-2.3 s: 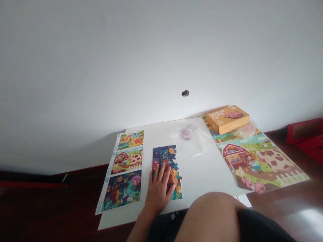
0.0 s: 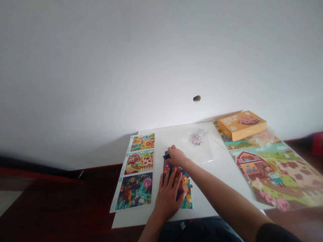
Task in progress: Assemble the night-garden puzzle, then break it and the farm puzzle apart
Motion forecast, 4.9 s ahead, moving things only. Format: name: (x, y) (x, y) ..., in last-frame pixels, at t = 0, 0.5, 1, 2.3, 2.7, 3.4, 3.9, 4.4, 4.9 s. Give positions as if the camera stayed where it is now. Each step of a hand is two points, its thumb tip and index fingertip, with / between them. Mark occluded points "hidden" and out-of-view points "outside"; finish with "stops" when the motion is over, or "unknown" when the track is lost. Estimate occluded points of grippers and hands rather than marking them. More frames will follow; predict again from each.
dark blue bunch of night-garden pieces: (169, 156) (169, 154) (170, 158) (167, 156) (178, 172) (174, 172) (176, 171) (170, 170) (173, 168)
right hand: (167, 161)/(169, 153) (168, 159)/(171, 154) (171, 164)/(173, 159) (170, 162)/(172, 153) (181, 176)/(180, 171) (178, 177)/(176, 171) (178, 180)/(180, 174) (171, 176)/(173, 169) (171, 172)/(172, 166)

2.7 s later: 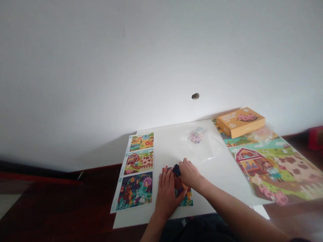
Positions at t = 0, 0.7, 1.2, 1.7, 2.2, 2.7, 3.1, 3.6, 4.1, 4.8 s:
dark blue bunch of night-garden pieces: (178, 170) (174, 170) (176, 169) (170, 169) (173, 167) (188, 174) (182, 177) (181, 175) (182, 175) (189, 173)
left hand: (182, 188)/(175, 171) (184, 189)/(169, 168) (185, 190)/(167, 169) (184, 189)/(165, 173) (185, 189)/(164, 173) (185, 194)/(167, 175) (185, 194)/(170, 176) (186, 192)/(172, 175) (186, 192)/(172, 175) (179, 196)/(169, 179)
right hand: (181, 175)/(181, 169) (178, 175)/(176, 169) (178, 178)/(180, 172) (171, 175)/(173, 168) (171, 170)/(172, 165) (186, 180)/(183, 174) (183, 182)/(183, 175) (183, 182)/(183, 175) (183, 183)/(183, 176) (188, 178)/(183, 174)

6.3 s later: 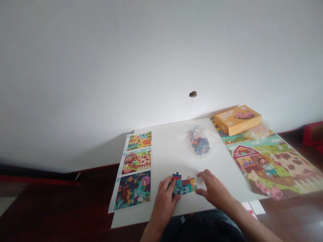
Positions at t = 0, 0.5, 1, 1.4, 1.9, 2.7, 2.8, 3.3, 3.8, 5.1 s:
night-garden jigsaw puzzle: (184, 186) (184, 183) (184, 185) (179, 185) (182, 188) (183, 186) (183, 186) (184, 182) (189, 183) hidden
left hand: (177, 194)/(177, 178) (178, 192)/(180, 179) (176, 184)/(180, 180) (175, 190)/(175, 186) (174, 192)/(178, 180) (174, 181)/(175, 176) (175, 181)/(175, 176) (179, 180)/(178, 177) (184, 183)/(184, 182) (186, 194)/(191, 186)
right hand: (201, 189)/(198, 178) (194, 190)/(193, 178) (193, 186)/(193, 178) (190, 186)/(188, 183) (189, 187)/(187, 184) (190, 183)/(187, 182) (190, 184)/(187, 182) (189, 181)/(189, 182) (191, 179)/(189, 173) (204, 136)/(203, 132)

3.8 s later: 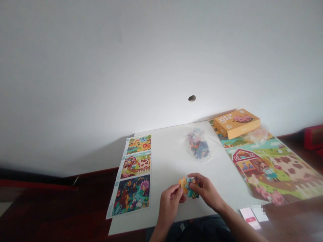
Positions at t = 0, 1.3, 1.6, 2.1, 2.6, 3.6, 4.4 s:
clear plastic bag for night-garden pieces: (198, 145) (198, 145) (198, 145) (198, 146) (196, 149) (190, 154) (188, 120)
left hand: (183, 188)/(184, 186) (185, 199)/(190, 190) (185, 199)/(189, 191) (202, 165)/(190, 153) (185, 144)/(186, 141) (179, 152)/(178, 145) (180, 155)/(177, 145)
right hand: (190, 183)/(189, 177) (203, 140)/(203, 135) (210, 149)/(207, 144) (214, 139)/(217, 145) (207, 131)/(212, 137) (199, 152)/(197, 148) (189, 129)/(199, 119)

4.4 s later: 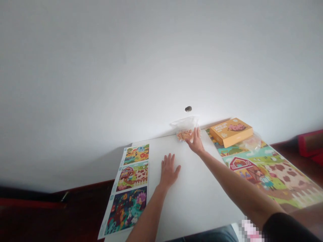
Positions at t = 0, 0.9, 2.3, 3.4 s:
empty clear plastic bag: (251, 143) (251, 143) (255, 144) (173, 177)
left hand: (178, 165)/(175, 154) (180, 181)/(177, 167) (180, 184)/(177, 169) (175, 181)/(175, 182)
right hand: (187, 138)/(196, 128) (211, 176)/(207, 169) (275, 136)/(275, 133) (248, 171)/(248, 158)

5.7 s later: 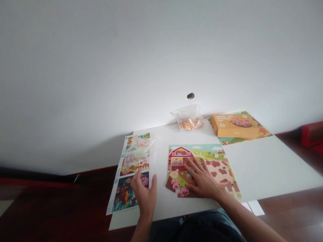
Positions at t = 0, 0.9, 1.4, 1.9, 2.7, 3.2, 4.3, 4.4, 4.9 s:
bunch of green farm puzzle pieces: hidden hidden (217, 154) (218, 151) (204, 153) (219, 151) (191, 166) (187, 166) (173, 166)
right hand: (189, 187)/(184, 164) (200, 168)/(201, 155) (216, 157)/(223, 156) (214, 153)/(217, 154) (201, 153)/(206, 154) (214, 150)/(216, 150) (195, 165)/(198, 173) (195, 168)/(196, 171) (188, 182)/(189, 171)

